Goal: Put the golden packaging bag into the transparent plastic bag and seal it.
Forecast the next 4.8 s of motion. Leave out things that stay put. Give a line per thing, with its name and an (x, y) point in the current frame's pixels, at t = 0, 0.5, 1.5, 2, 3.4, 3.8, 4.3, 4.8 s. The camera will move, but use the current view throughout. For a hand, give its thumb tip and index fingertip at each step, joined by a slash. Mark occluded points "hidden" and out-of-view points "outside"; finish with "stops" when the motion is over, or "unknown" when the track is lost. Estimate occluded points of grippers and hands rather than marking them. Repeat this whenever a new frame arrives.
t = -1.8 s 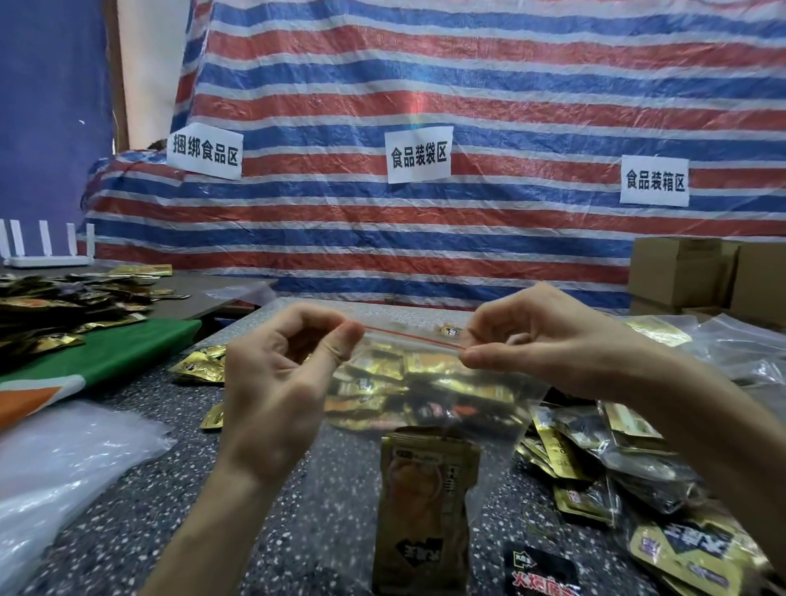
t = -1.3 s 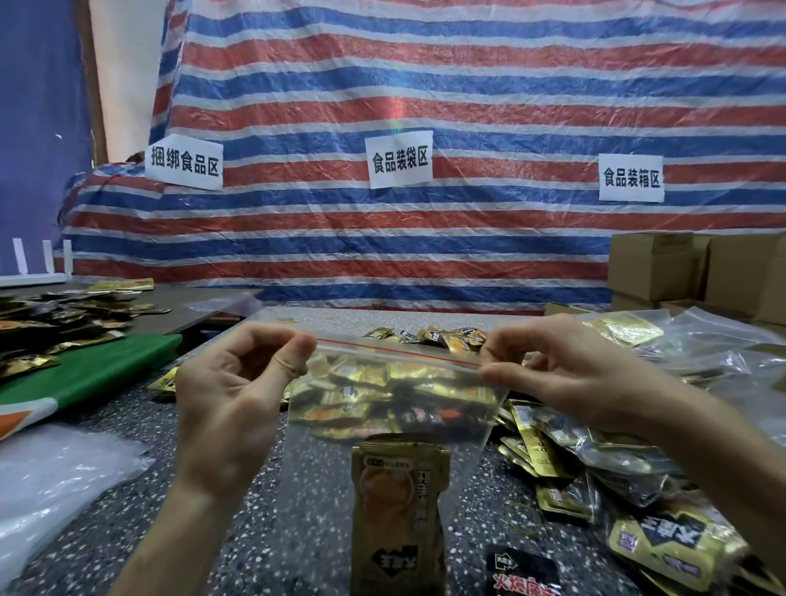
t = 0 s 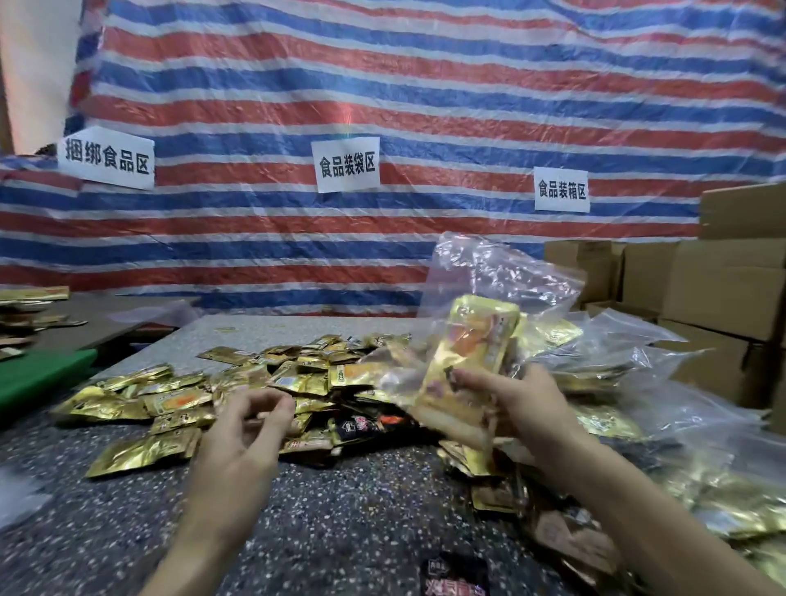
clear zip bag with gold packets: (481, 338) (588, 333) (577, 345) stops
clear zip bag with red strip: hidden hidden hidden outside (368, 489) (364, 495) (376, 547) (385, 477)
left hand: (283, 395)/(292, 392) (337, 441)/(341, 441) (236, 424)/(239, 418) outside (342, 458)/(343, 446) (378, 494)/(347, 475) (392, 544)/(384, 559) (375, 493)/(367, 440)
right hand: (443, 390)/(459, 375) (539, 337)/(598, 353) (395, 485)/(389, 471) (391, 495)/(381, 487) (437, 429)/(451, 414) (405, 441)/(410, 495) (385, 511)/(423, 524) (457, 472)/(447, 434)

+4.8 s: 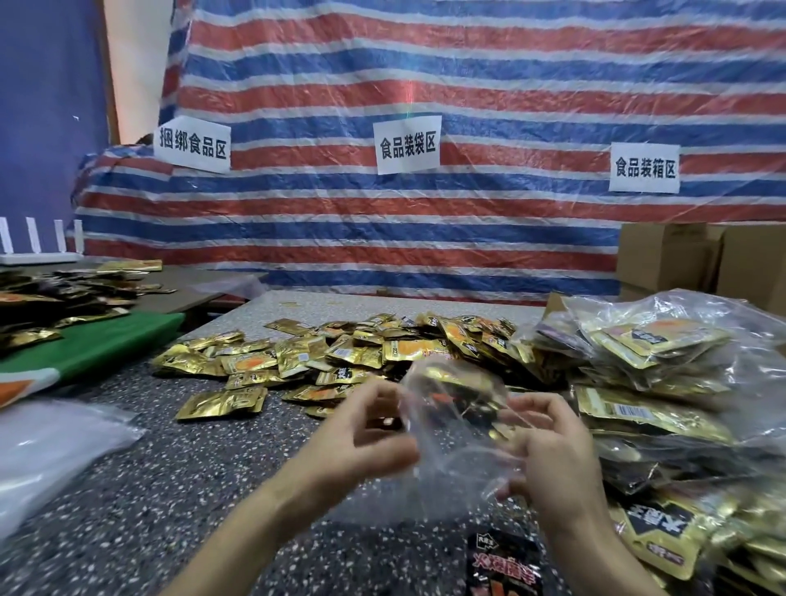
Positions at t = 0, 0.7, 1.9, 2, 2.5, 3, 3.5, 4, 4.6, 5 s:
clear zip bag with red strip: (436, 445) (391, 410) (401, 415) (402, 417) (398, 422) (394, 435) (375, 433) (367, 424) (373, 434) (371, 433)
banded gold packet bundle: (415, 350) (415, 350) (451, 278) (438, 283) (403, 341) (394, 466) (372, 473) (359, 468) (362, 479) (364, 478)
banded gold packet bundle: hidden hidden hidden hidden hidden hidden hidden hidden (447, 336) (434, 298)
left hand: (428, 454)/(420, 408) (383, 413)/(365, 378) (387, 425)/(362, 391) (388, 425)/(369, 387) (379, 393)/(383, 382) (355, 375)/(379, 367) (313, 348)/(354, 371) (306, 354)/(357, 376) (312, 357)/(361, 388) (309, 354)/(359, 380)
right hand: (509, 450)/(501, 413) (442, 348)/(439, 338) (470, 286)/(493, 255) (463, 293)/(481, 259) (422, 353)/(423, 306) (437, 341)/(429, 315) (433, 303)/(436, 288) (428, 387)/(447, 368) (444, 356)/(463, 336) (458, 283)/(451, 261)

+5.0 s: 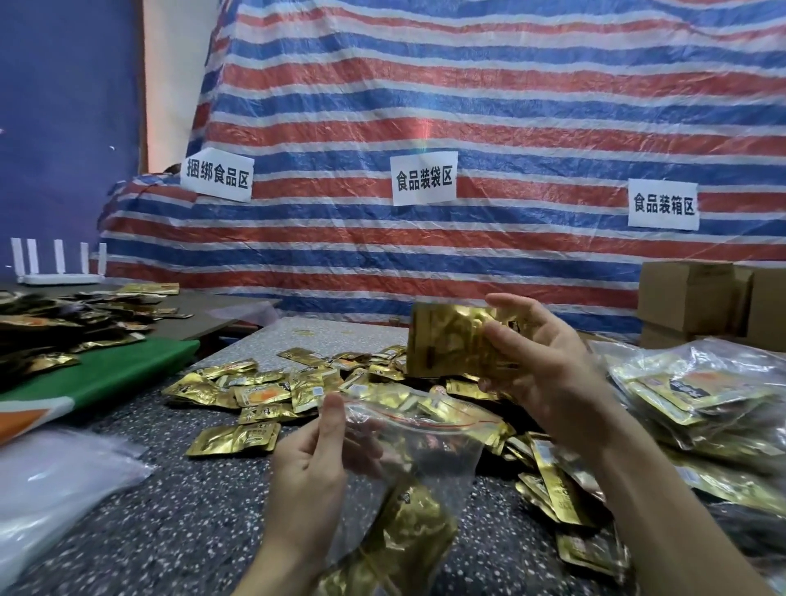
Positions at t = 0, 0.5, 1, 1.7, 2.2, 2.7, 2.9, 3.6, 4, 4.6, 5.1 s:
clear zip bag with red strip: (399, 492) (399, 518) (389, 524) (424, 498) (423, 504) (382, 557) (388, 559) (403, 555) (402, 560) (402, 531) (401, 527)
banded gold packet bundle: (393, 547) (379, 571) (359, 593) (447, 536) (450, 536) (443, 536) (440, 536) (429, 537) (426, 542) (420, 563) (418, 553)
banded gold packet bundle: (467, 342) (431, 390) (418, 494) (423, 575) (420, 582) outside outside outside outside outside outside
left hand: (336, 400)/(385, 429) (338, 399)/(389, 430) (321, 389)/(371, 419) (319, 382)/(353, 399) (335, 386)/(358, 404) (366, 401)/(381, 421) (374, 400)/(392, 413) (382, 398)/(395, 412) (374, 398)/(387, 416) (330, 377)/(348, 395) (317, 374)/(337, 391)
right hand: (494, 329)/(483, 303) (444, 365)/(441, 355) (428, 443)/(415, 411) (481, 376)/(481, 378) (490, 385)/(509, 378) (366, 407)/(353, 393) (381, 413)/(380, 410) (379, 402)/(392, 415) (370, 407)/(392, 423) (433, 395)/(440, 409) (469, 398)/(475, 409)

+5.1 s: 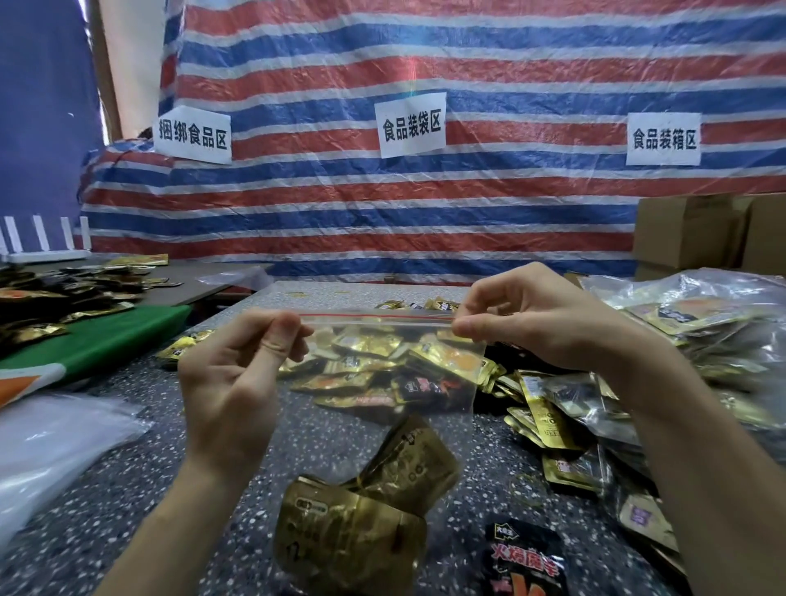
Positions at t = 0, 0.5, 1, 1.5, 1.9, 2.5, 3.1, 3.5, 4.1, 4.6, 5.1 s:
clear zip bag with red strip: (372, 449) (369, 450) (376, 452) (636, 258) (690, 268) (682, 271) stops
banded gold packet bundle: (399, 477) (401, 476) (382, 493) hidden hidden hidden hidden hidden hidden hidden hidden
banded gold packet bundle: (350, 536) (347, 537) (331, 548) (562, 299) (627, 297) stops
clear zip bag: hidden hidden hidden hidden hidden hidden hidden outside (338, 366) (392, 458) (411, 486)
left hand: (288, 313)/(309, 329) (284, 310)/(307, 327) (299, 318)/(323, 331) (448, 408)/(450, 378) (452, 439)/(460, 414) (413, 408)/(418, 401) (154, 413)/(153, 393) (81, 463)/(36, 466) (366, 375)/(348, 388) (465, 499)/(433, 489) (430, 420)/(431, 466)
right hand: (447, 329)/(455, 340) (453, 327)/(487, 335) (380, 530)/(360, 493) (601, 290)/(609, 292) (677, 296)/outside (411, 385)/(410, 387) (436, 429)/(430, 414) (433, 432)/(424, 425) (454, 369)/(445, 417) (453, 422)/(459, 440) (409, 457)/(421, 472)

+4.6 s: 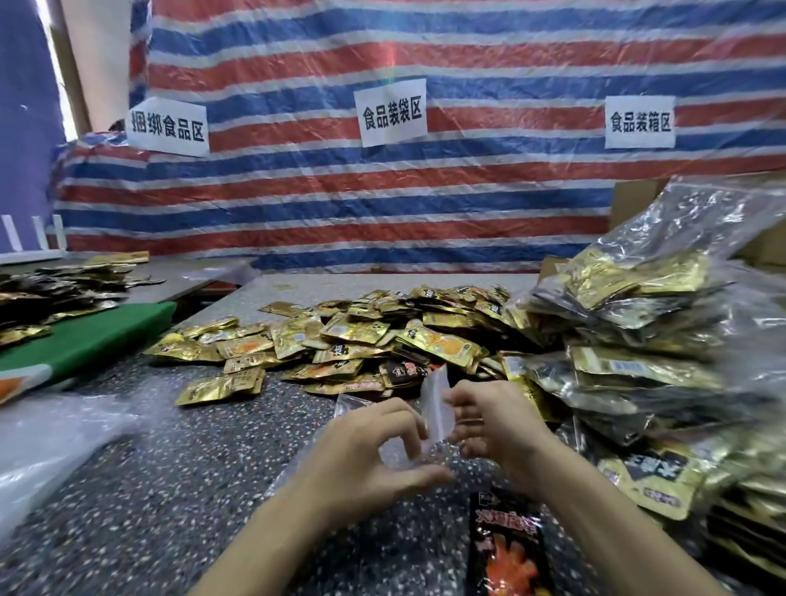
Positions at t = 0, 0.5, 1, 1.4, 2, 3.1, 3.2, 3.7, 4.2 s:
clear zip bag: (381, 436) (399, 460) (415, 474) (398, 453) (401, 411) (321, 424) (326, 425) (325, 422) (294, 442)
banded gold packet bundle: (440, 345) (440, 345) (440, 345) (440, 345) (440, 345) (433, 346) (434, 351) (428, 329) (399, 343)
left hand: (450, 469)/(420, 462) (416, 399)/(418, 441) (427, 418)/(423, 453) (389, 410)/(387, 442) (360, 380)/(357, 397) (352, 384)/(364, 385) (354, 386)/(365, 388) (387, 394)/(362, 360) (399, 411)/(365, 372)
right hand: (438, 401)/(443, 416) (396, 434)/(408, 447) (410, 449)/(415, 462) (426, 424)/(438, 439) (461, 391)/(470, 422) (459, 368)/(453, 340) (452, 369)/(449, 347) (445, 290)/(442, 316) (425, 290)/(417, 316)

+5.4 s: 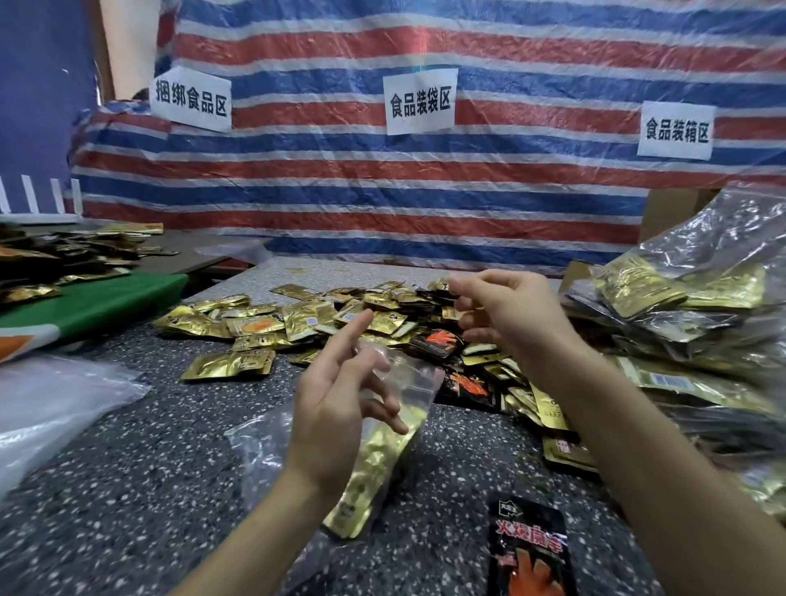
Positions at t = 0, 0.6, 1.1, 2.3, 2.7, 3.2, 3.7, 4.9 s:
clear zip bag: (350, 455) (358, 461) (357, 461) (404, 417) (408, 423) (361, 416) (403, 369) (410, 373)
banded gold packet bundle: (375, 473) (361, 492) (354, 494) (393, 467) (369, 486) (347, 491) (408, 425) (402, 451)
banded gold packet bundle: hidden hidden (467, 331) (432, 330) (422, 365) (348, 422) (428, 401) (450, 403)
left hand: (373, 351)/(374, 306) (367, 353)/(381, 309) (370, 351)/(385, 321) (367, 344)/(361, 307) (393, 349)/(393, 359) (340, 318)/(343, 325) (331, 309)/(338, 312) (310, 290)/(335, 308)
right hand: (442, 286)/(444, 297) (446, 391)/(433, 365) (464, 332)/(470, 321) (445, 311)/(425, 308) (446, 361)/(423, 335) (444, 351)/(421, 348) (456, 263)/(454, 283) (459, 272)/(462, 287)

